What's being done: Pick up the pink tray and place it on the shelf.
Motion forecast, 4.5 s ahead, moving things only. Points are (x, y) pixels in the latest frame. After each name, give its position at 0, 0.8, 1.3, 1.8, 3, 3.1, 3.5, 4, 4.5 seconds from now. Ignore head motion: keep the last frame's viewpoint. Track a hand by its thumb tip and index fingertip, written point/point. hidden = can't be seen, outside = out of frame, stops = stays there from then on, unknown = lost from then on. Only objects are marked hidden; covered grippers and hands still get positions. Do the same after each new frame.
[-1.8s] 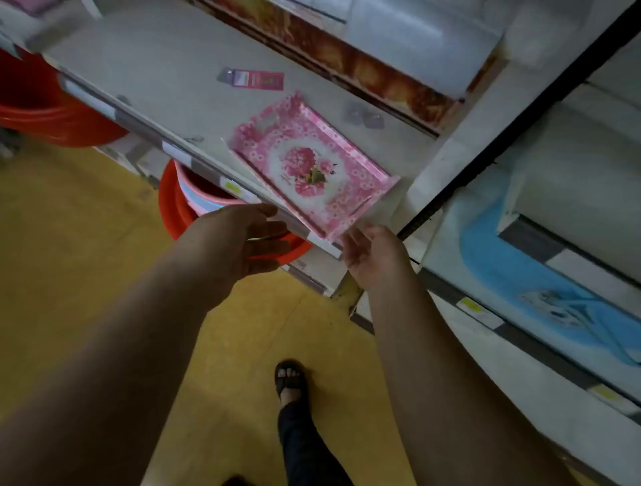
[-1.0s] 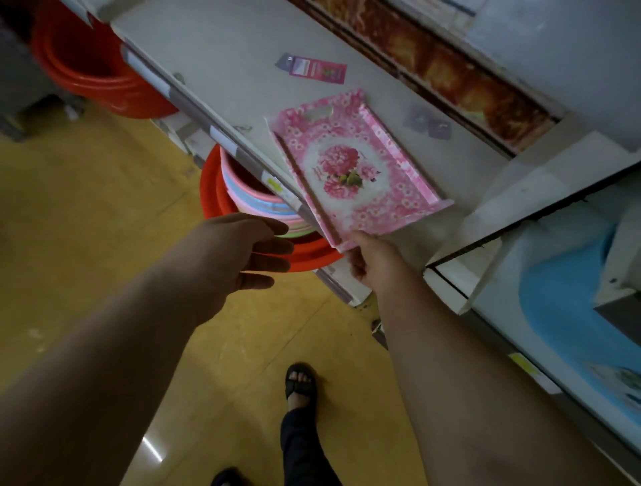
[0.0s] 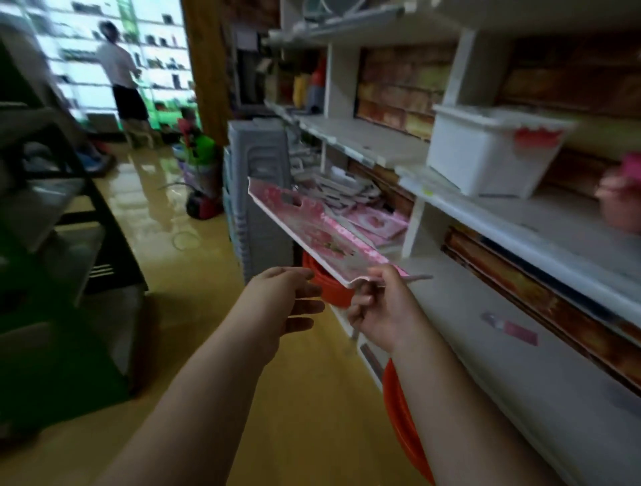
pink floral tray: (325, 236) (264, 150) (249, 120) (267, 118) (370, 122) (369, 121) (378, 123) (382, 122) (389, 127)
left hand: (306, 276)/(315, 274) (280, 184)/(291, 195) (248, 150)/(252, 155) (250, 127)/(256, 132) (362, 121)/(364, 132) (362, 123)/(363, 132) (366, 130)/(369, 134) (371, 129)/(375, 131) (369, 130)/(375, 134)
right hand: (360, 275)/(358, 280) (286, 187)/(286, 194) (248, 148)/(235, 159) (287, 139)/(283, 143) (380, 134)/(375, 138) (379, 133)/(373, 137) (383, 135)/(382, 138) (386, 137)/(384, 136) (386, 140)/(384, 140)

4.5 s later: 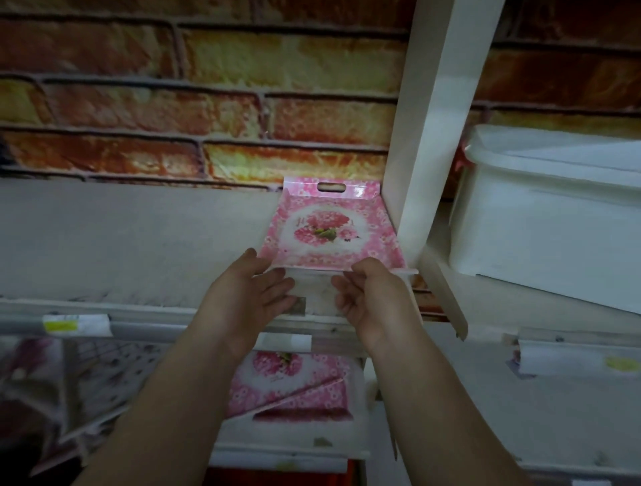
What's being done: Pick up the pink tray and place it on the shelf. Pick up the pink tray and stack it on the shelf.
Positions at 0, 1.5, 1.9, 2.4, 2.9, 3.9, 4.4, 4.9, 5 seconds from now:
pink floral tray: (280, 373) (280, 373) (280, 373) (280, 373) (276, 364) (298, 370) (300, 376) (279, 439) (283, 448)
left hand: (268, 260)/(263, 249) (4, 485)/(16, 475) (63, 456)/(86, 445) (41, 476)/(67, 461) outside outside/(69, 482) outside outside outside
right hand: (348, 266)/(343, 268) (160, 446)/(145, 441) (196, 423)/(189, 423) (203, 426)/(198, 433) (205, 418)/(194, 423) (239, 420)/(230, 418) (248, 440)/(238, 437) outside outside

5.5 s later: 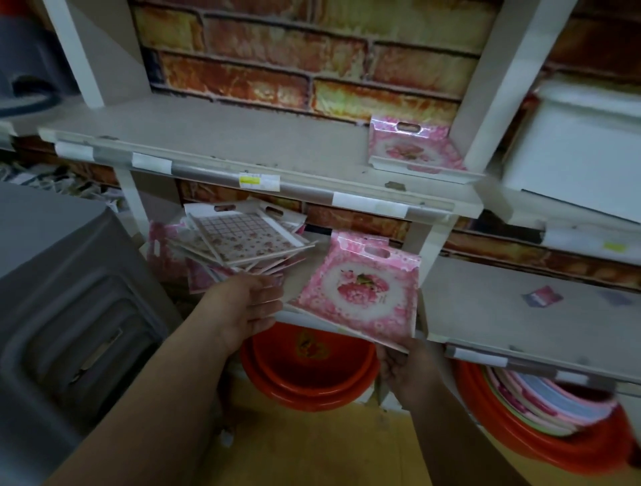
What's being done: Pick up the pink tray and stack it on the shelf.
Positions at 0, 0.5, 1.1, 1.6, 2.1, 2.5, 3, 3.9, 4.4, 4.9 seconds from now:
pink floral tray: (361, 289) (393, 291) (366, 303) (387, 198) (408, 159) (422, 149) (421, 143) (419, 149) stops
left hand: (263, 284)/(277, 285) (335, 328)/(333, 326) (316, 367)/(327, 372) (327, 260)/(330, 250) (352, 169)/(358, 169) (376, 139)/(374, 146) (386, 144)/(378, 157) (363, 176)/(370, 173) (333, 267)/(340, 266) (327, 280)/(337, 276)
right hand: (394, 338)/(384, 340) (487, 367)/(465, 371) (470, 379)/(443, 396) (478, 277)/(455, 281) (471, 194)/(447, 200) (492, 163)/(456, 177) (461, 160)/(448, 163) (431, 174)/(423, 177) (364, 271)/(361, 277) (360, 307)/(351, 290)

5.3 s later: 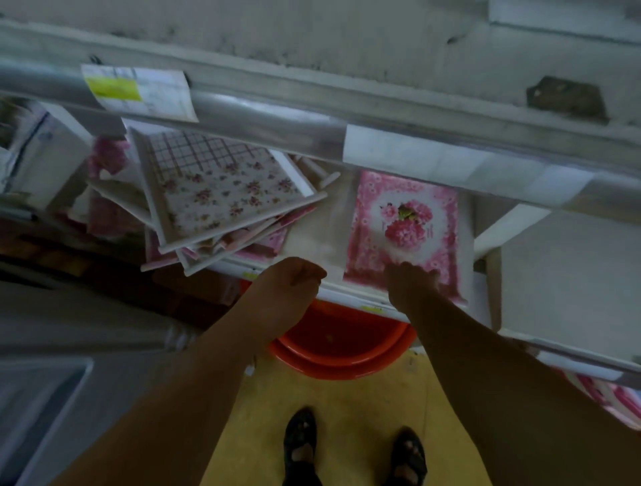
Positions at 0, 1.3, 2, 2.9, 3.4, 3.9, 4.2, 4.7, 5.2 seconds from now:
pink floral tray: (405, 230) outside hidden outside outside outside outside stops
left hand: (311, 278)/(327, 275) outside unknown
right hand: (399, 285)/(392, 276) outside unknown

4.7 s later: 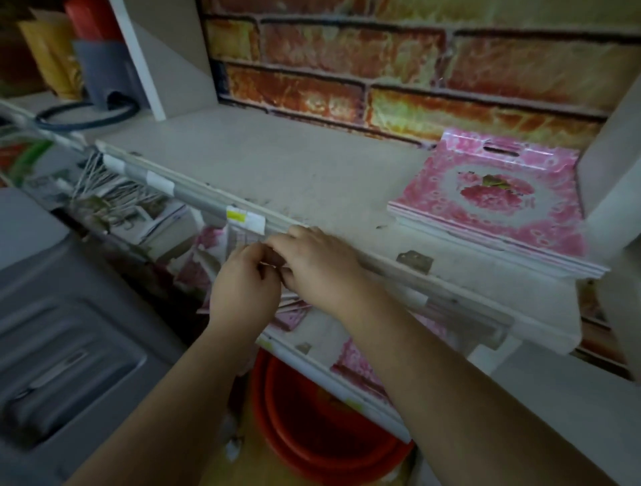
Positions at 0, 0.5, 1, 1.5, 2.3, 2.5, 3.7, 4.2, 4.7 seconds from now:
pink floral tray: (363, 366) (363, 366) (397, 344) (393, 349) (253, 314) (206, 280) (455, 171) (483, 192) (477, 186)
left hand: (263, 270)/(278, 266) (283, 357)/(295, 351) (286, 388)/(298, 383) (286, 390)/(300, 386) (181, 353)/(198, 350) (100, 324)/(126, 313) (284, 187)/(303, 138) (401, 208)/(416, 161) (320, 197)/(339, 177)
right hand: (280, 266)/(271, 247) (341, 385)/(340, 364) (371, 412)/(365, 378) (367, 393)/(366, 384) (154, 313)/(184, 293) outside/(34, 274) (398, 186)/(412, 170) (436, 213)/(458, 177) (354, 177)/(364, 167)

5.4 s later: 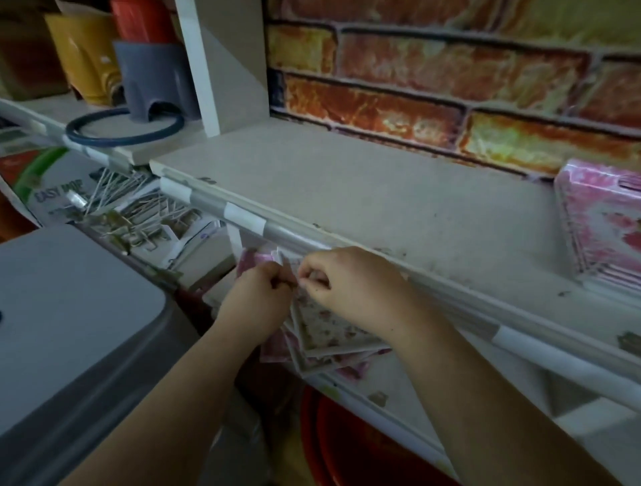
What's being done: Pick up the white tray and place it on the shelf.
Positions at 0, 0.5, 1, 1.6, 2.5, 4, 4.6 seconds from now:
white floral and checked tray: (330, 323) (333, 318) (322, 320) (277, 278) (181, 101) (264, 174) (263, 162)
left hand: (281, 286)/(297, 285) (298, 305)/(309, 296) (304, 301)/(312, 292) (244, 246)/(255, 235) (166, 161)/(134, 99) (237, 182)/(245, 177) (215, 168)/(219, 157)
right hand: (299, 278)/(298, 277) (355, 341)/(352, 328) (344, 348)/(348, 342) (304, 309)/(303, 288) (197, 181)/(218, 174) (315, 201)/(309, 208) (254, 185)/(255, 182)

